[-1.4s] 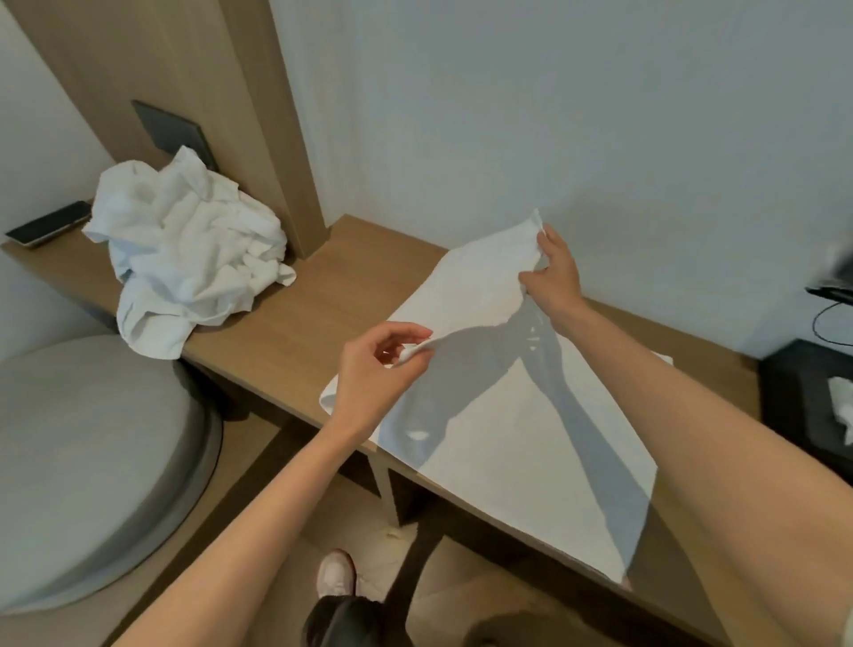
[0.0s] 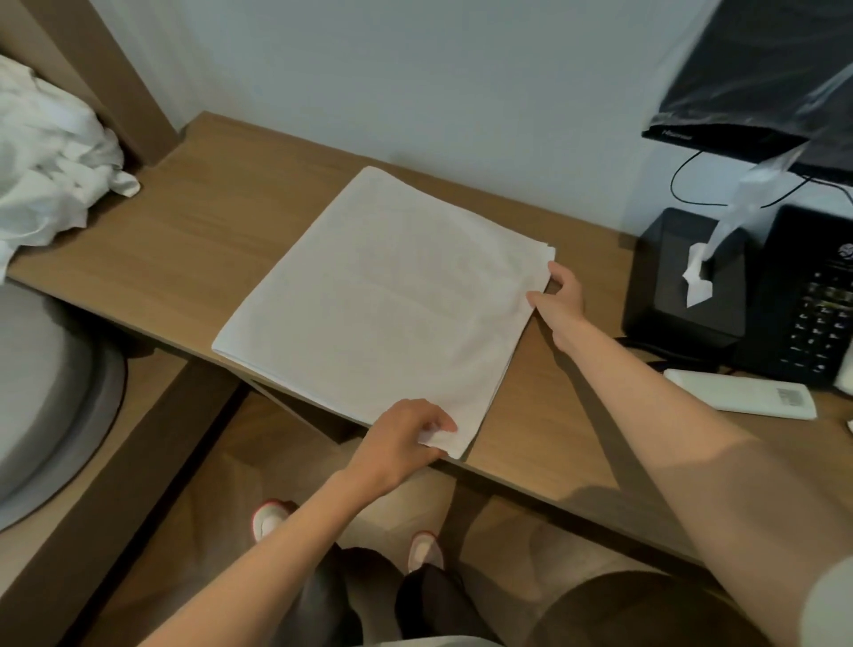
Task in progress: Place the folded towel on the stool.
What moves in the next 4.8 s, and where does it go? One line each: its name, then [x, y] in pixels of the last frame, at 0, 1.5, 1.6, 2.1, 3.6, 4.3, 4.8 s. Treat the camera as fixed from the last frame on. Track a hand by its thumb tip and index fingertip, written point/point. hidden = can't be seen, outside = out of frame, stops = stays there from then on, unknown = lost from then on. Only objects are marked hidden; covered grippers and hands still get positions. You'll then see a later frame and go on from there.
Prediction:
white towel: [389, 307] [390, 305] [390, 306] [390, 306] [422, 310] stops
left hand: [445, 446]/[455, 429] [446, 439]/[448, 438] [450, 436]/[454, 433] [442, 392]/[443, 388] [334, 305]/[340, 273] [379, 269]/[394, 244] [443, 274]/[455, 246]
right hand: [528, 298]/[550, 267] [537, 281]/[530, 248] [537, 281]/[528, 250] [505, 328]/[541, 325] [515, 393]/[525, 349] [453, 334]/[496, 316] [471, 281]/[508, 264]

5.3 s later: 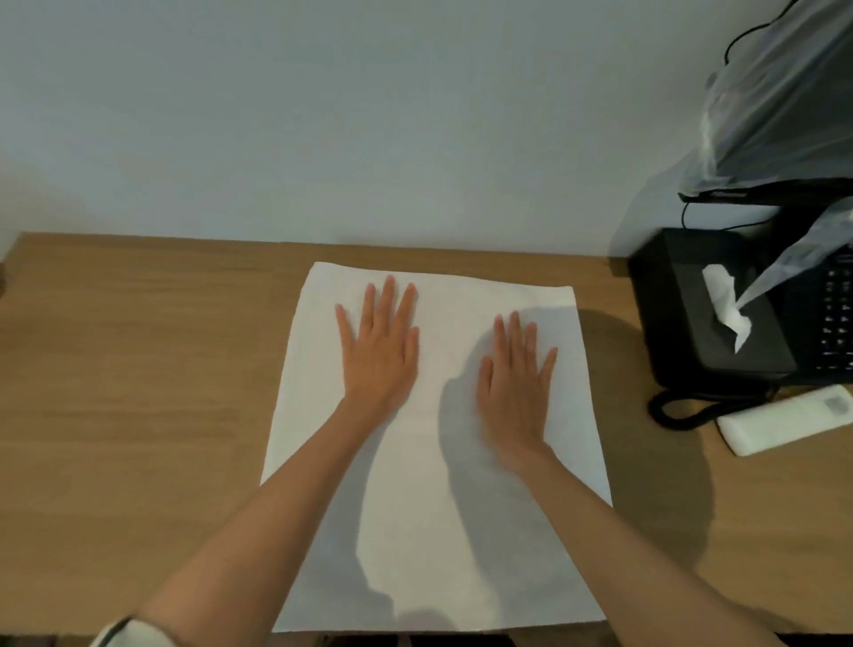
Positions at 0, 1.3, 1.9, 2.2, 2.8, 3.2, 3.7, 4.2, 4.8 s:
white towel: [437, 434] [437, 434] [437, 434] [437, 434] [442, 437] [438, 445] [404, 478] [355, 628] [370, 488]
left hand: [410, 327]/[406, 285] [353, 412]/[321, 373] [339, 512]/[315, 453] [319, 501]/[290, 443] [291, 422]/[279, 409] [278, 421]/[281, 424] [123, 438]/[120, 433] [30, 568]/outside [190, 450]/[195, 413]
right hand: [491, 355]/[505, 315] [498, 398]/[523, 362] [534, 519]/[547, 465] [552, 494]/[564, 446] [567, 437]/[595, 409] [580, 435]/[580, 443] [663, 410]/[650, 379] [617, 514]/[633, 478] [509, 427]/[525, 396]

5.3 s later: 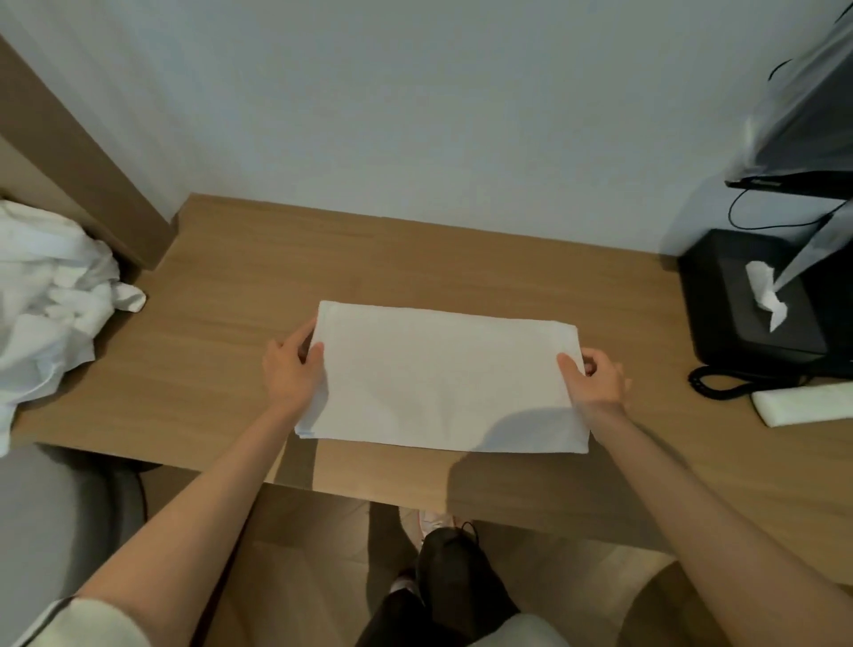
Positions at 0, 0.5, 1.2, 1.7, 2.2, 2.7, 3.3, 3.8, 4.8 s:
white towel: [445, 378] [447, 378] [447, 383] [443, 385] [446, 380] [446, 380] [446, 380] [446, 380] [442, 296]
left hand: [314, 342]/[315, 320] [310, 373]/[303, 388] [309, 390]/[301, 395] [310, 401]/[292, 389] [430, 371]/[424, 331] [407, 354]/[400, 317] [408, 376]/[405, 339] [340, 387]/[326, 352] [292, 259]/[315, 238]
right hand: [561, 356]/[571, 357] [571, 394]/[575, 396] [582, 415]/[597, 398] [569, 424]/[569, 403] [456, 374]/[457, 333] [511, 353]/[516, 320] [475, 378]/[474, 341] [525, 376]/[539, 343] [558, 241]/[552, 229]

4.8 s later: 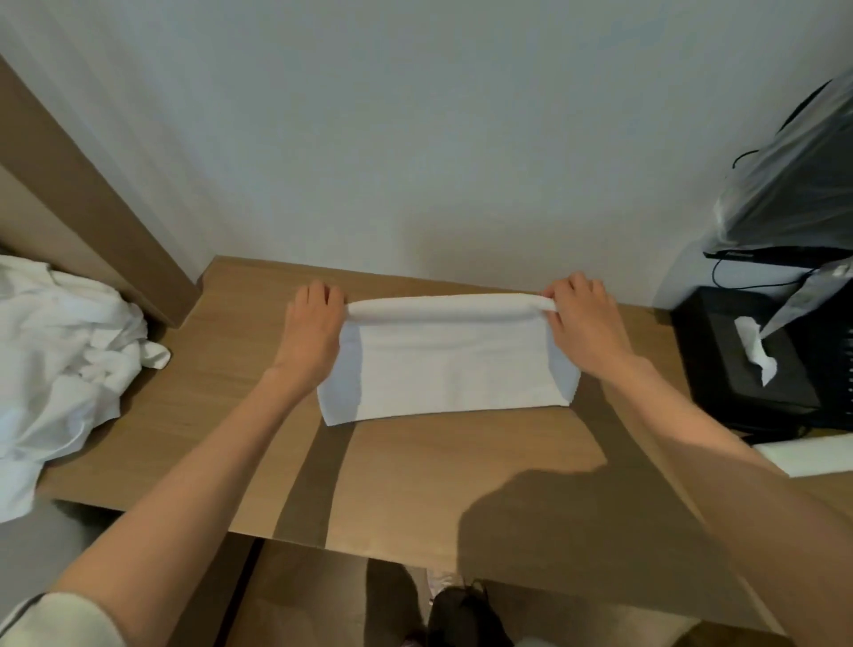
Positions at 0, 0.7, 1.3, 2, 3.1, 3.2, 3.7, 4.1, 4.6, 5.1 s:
white towel: [449, 355] [446, 431] [451, 428] [412, 435] [456, 433] [456, 433] [452, 432] [453, 433] [411, 419] [292, 509]
left hand: [311, 323]/[332, 303] [325, 493]/[348, 464] [441, 436]/[449, 400] [426, 373]/[434, 391] [467, 418]/[471, 383] [444, 419]/[446, 384] [348, 409]/[331, 381] [363, 412]/[357, 380] [310, 403]/[304, 373] [164, 534]/[142, 503]
right hand: [556, 305]/[549, 293] [568, 493]/[544, 470] [550, 422]/[574, 436] [459, 451]/[458, 425] [498, 423]/[503, 386] [503, 427]/[508, 390] [539, 421]/[555, 388] [540, 421]/[556, 390] [512, 377]/[513, 350] [398, 402]/[394, 376]

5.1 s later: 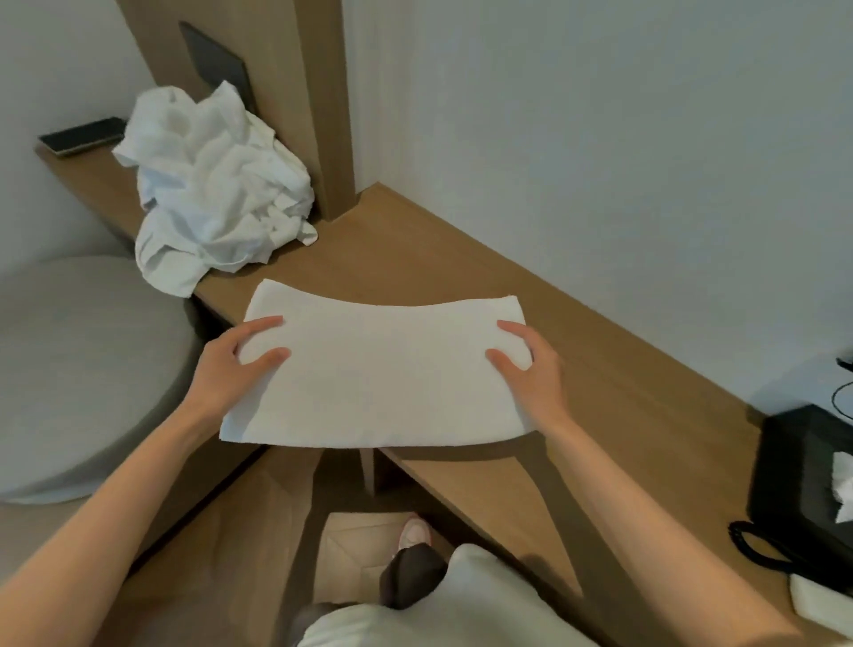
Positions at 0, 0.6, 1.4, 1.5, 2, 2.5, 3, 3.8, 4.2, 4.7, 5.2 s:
white towel: [384, 374] [2, 646] outside outside outside outside outside outside stops
left hand: [290, 345]/[286, 317] outside outside outside outside outside outside outside outside outside outside
right hand: [489, 346]/[497, 324] [154, 524]/[167, 490] outside outside outside outside outside outside outside outside outside

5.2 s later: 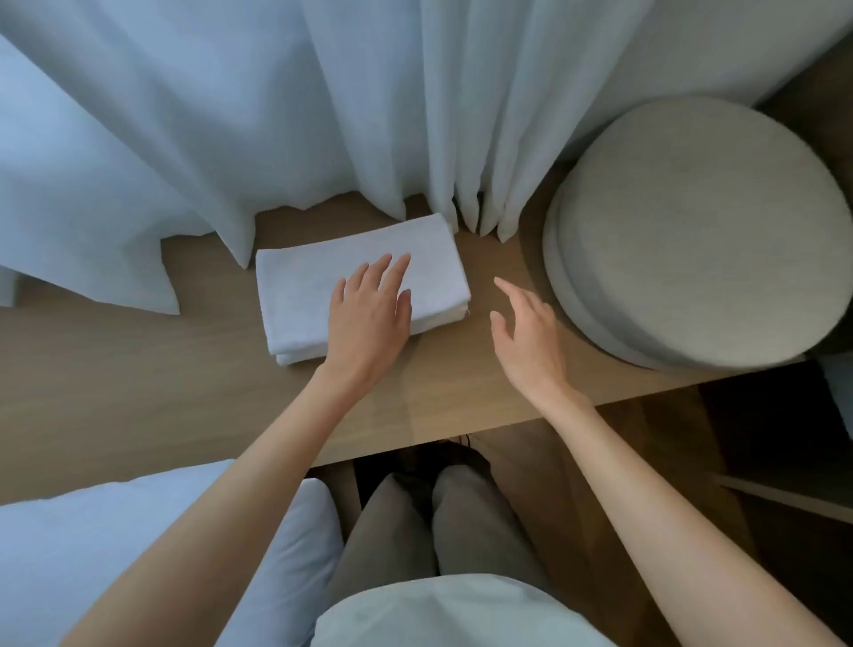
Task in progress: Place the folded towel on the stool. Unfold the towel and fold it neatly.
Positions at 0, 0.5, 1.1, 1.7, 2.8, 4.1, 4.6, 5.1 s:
left hand: [404, 288]/[400, 250] [771, 378]/[790, 321] outside outside outside unknown
right hand: [497, 310]/[499, 275] [807, 450]/[833, 405] outside outside outside unknown

